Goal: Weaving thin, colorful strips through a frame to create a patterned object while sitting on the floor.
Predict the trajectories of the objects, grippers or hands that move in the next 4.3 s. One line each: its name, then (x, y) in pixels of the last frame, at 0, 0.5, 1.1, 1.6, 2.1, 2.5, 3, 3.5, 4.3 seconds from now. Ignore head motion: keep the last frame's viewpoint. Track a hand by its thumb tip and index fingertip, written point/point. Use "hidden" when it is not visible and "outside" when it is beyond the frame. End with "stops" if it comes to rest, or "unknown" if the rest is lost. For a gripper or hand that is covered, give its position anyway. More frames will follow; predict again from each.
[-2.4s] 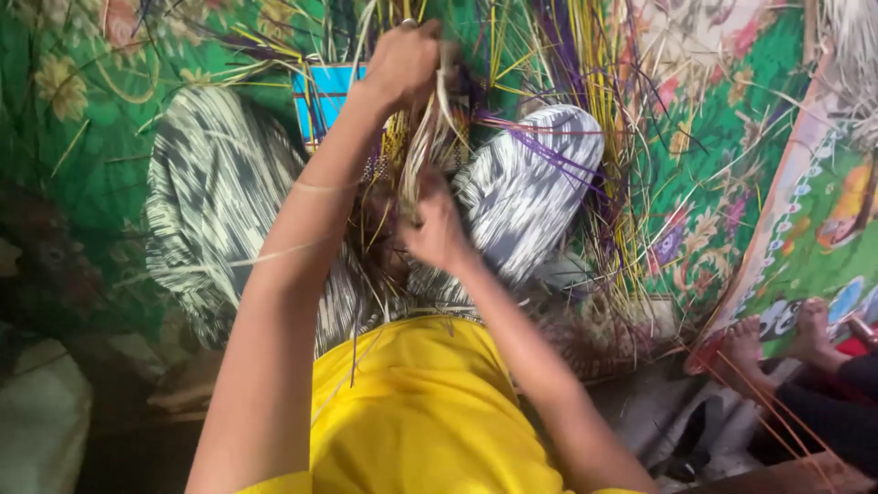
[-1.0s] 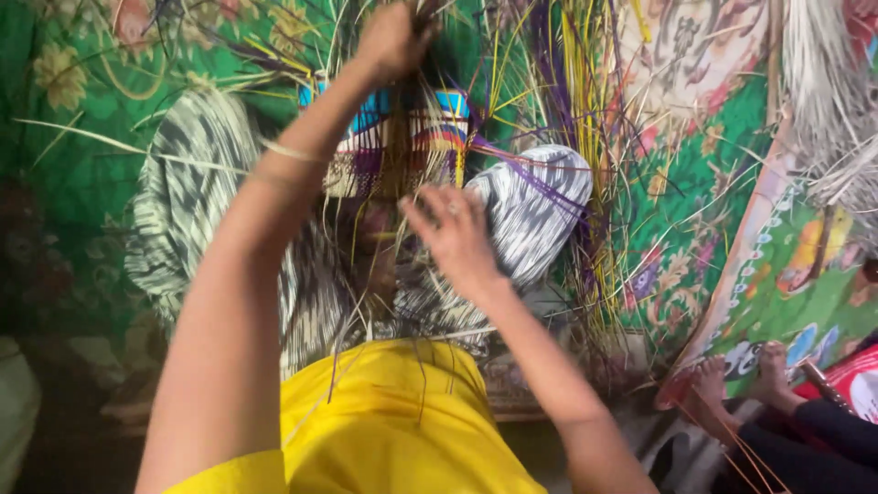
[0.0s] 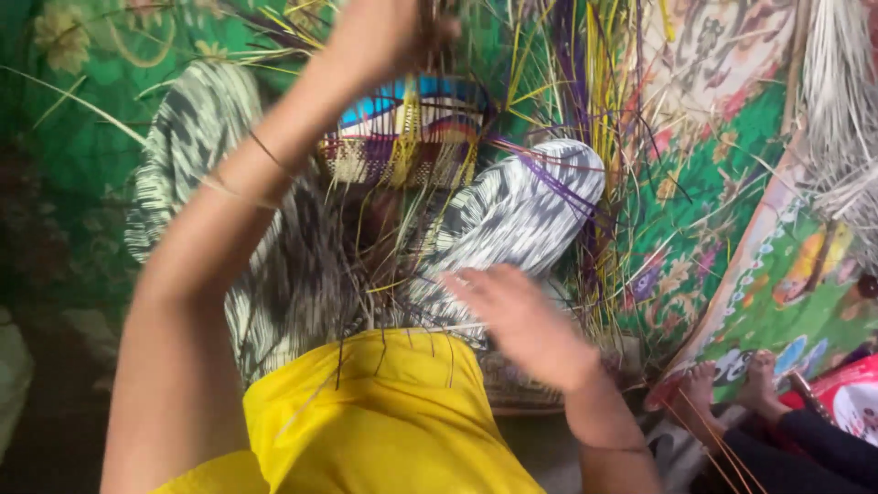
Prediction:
right hand: (482, 298)/(439, 265) (338, 134)/(391, 76) (395, 19)/(391, 36) (561, 56)/(549, 80) (457, 200)/(436, 191) (441, 127)/(449, 106) (455, 84)/(461, 72) (397, 105)/(420, 117) (463, 24)/outside

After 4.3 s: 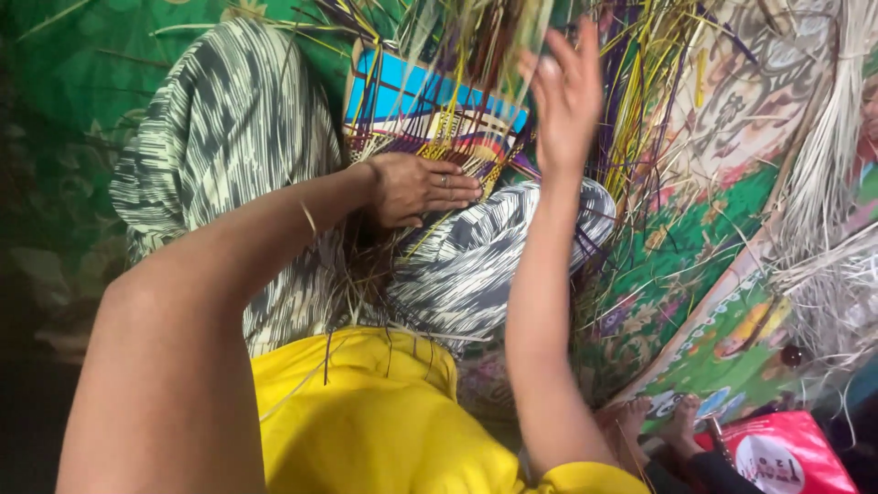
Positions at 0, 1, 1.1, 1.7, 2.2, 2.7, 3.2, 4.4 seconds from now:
blue weaving frame with colorful woven strips: (432, 118) (429, 138) (425, 138) (432, 133) (430, 133) (430, 143) (435, 132) (435, 137)
left hand: (418, 225)/(470, 203) (466, 225)/(473, 217) (476, 207)/(485, 200) (468, 201)/(487, 187) (468, 203)/(484, 191) (480, 201)/(497, 182) (483, 201)/(506, 178) (436, 143)/(430, 144)
right hand: (546, 62)/(589, 20) (450, 246)/(442, 235) (501, 224)/(489, 215) (515, 164)/(514, 149) (510, 150)/(510, 151) (516, 193)/(507, 188) (519, 156)/(519, 155) (388, 221)/(379, 218)

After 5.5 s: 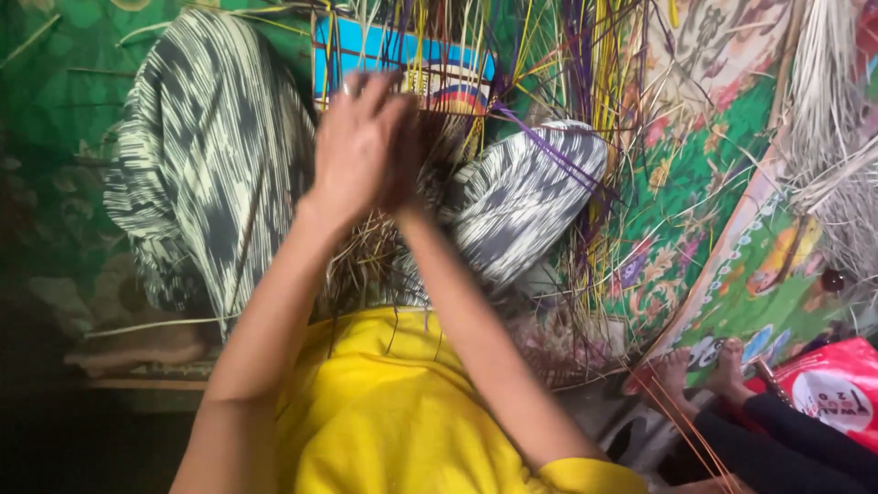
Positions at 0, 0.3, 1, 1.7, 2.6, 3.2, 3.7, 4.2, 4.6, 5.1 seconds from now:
blue weaving frame with colorful woven strips: (405, 85) (403, 89) (406, 90) (396, 87) (395, 93) (411, 96) (422, 92) (407, 96) (419, 98) (420, 98)
thin dark red strip: (418, 111) (399, 117) (387, 103) (384, 104) (377, 105) (403, 109) (439, 116) stops
left hand: (402, 126)/(402, 113) (386, 106)/(379, 116) (308, 92)/(307, 97) (174, 49)/(163, 51) (117, 80)/(114, 76) (350, 105)/(353, 106) (340, 82)/(346, 52) (348, 109)/(351, 111) (349, 109)/(348, 103) (348, 111)/(346, 103)
right hand: (396, 132)/(399, 124) (329, 148)/(323, 114) (343, 103)/(328, 91) (321, 99)/(313, 91) (458, 115)/(461, 91) (436, 141)/(421, 130) (376, 94)/(367, 73) (422, 61)/(423, 41) (383, 106)/(382, 93) (361, 236)/(357, 232)

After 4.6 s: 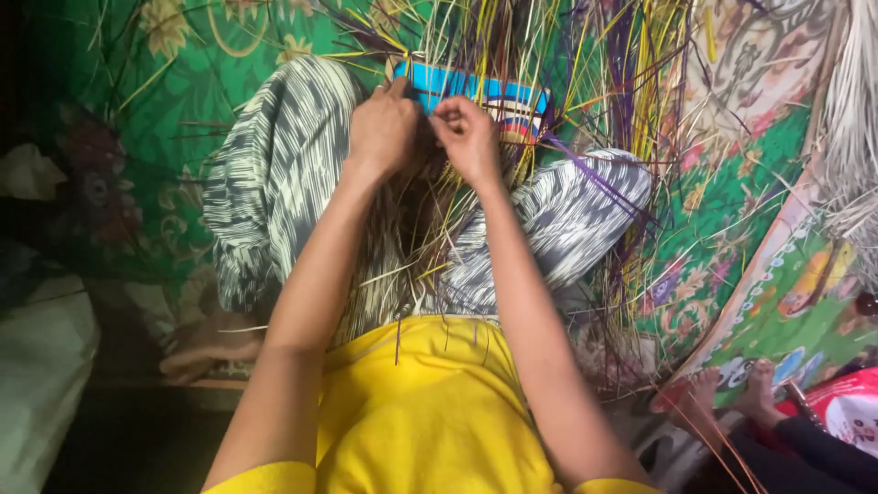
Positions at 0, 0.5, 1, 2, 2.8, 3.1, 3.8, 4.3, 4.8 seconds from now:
left hand: (401, 126)/(400, 121) (400, 128)/(399, 121) (407, 124)/(405, 123) (410, 120)/(413, 118) (416, 131)/(421, 124) (418, 130)/(416, 127) (428, 135)/(425, 127) stops
right hand: (433, 124)/(433, 112) (410, 244)/(407, 240) (435, 173)/(429, 174) (433, 148)/(428, 156) (439, 125)/(438, 112) (494, 129)/(497, 123) (469, 169)/(460, 171) (442, 156)/(434, 145) (580, 167)/(599, 140)

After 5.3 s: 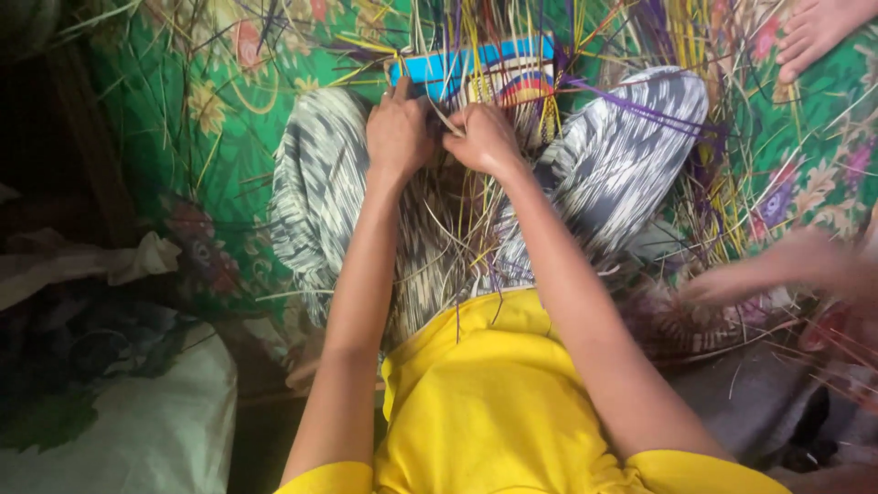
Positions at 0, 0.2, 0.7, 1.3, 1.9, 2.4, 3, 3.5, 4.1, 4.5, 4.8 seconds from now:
right hand: (454, 140)/(452, 128) (450, 123)/(445, 123) (439, 115)/(434, 107) (433, 146)/(424, 148) (441, 133)/(447, 127) (442, 107)/(449, 105) (440, 155)/(451, 162) (458, 59)/(451, 57) (446, 127)/(449, 119) (446, 157)/(452, 163) (462, 153)/(460, 160)

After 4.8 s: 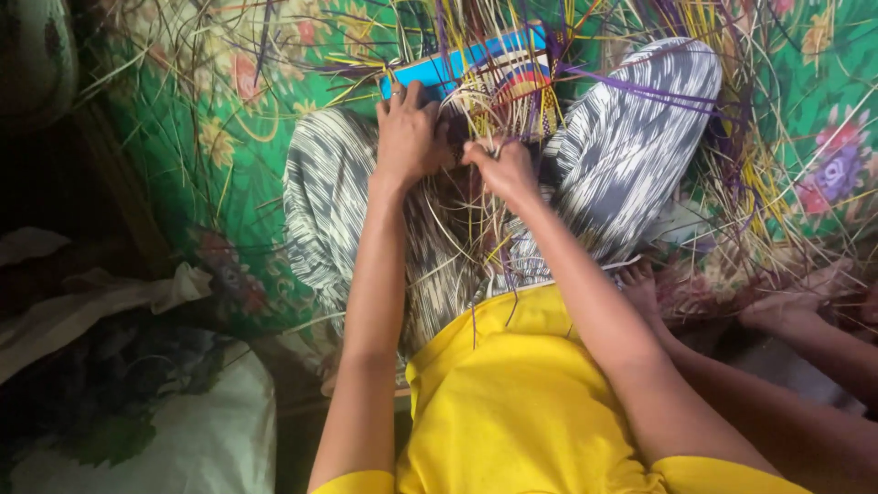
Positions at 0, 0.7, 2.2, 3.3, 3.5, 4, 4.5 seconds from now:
right hand: (468, 148)/(468, 155) (441, 96)/(445, 106) (462, 131)/(467, 133) (469, 144)/(474, 149) (490, 132)/(498, 141) (465, 142)/(466, 132) (447, 71)/(453, 61)

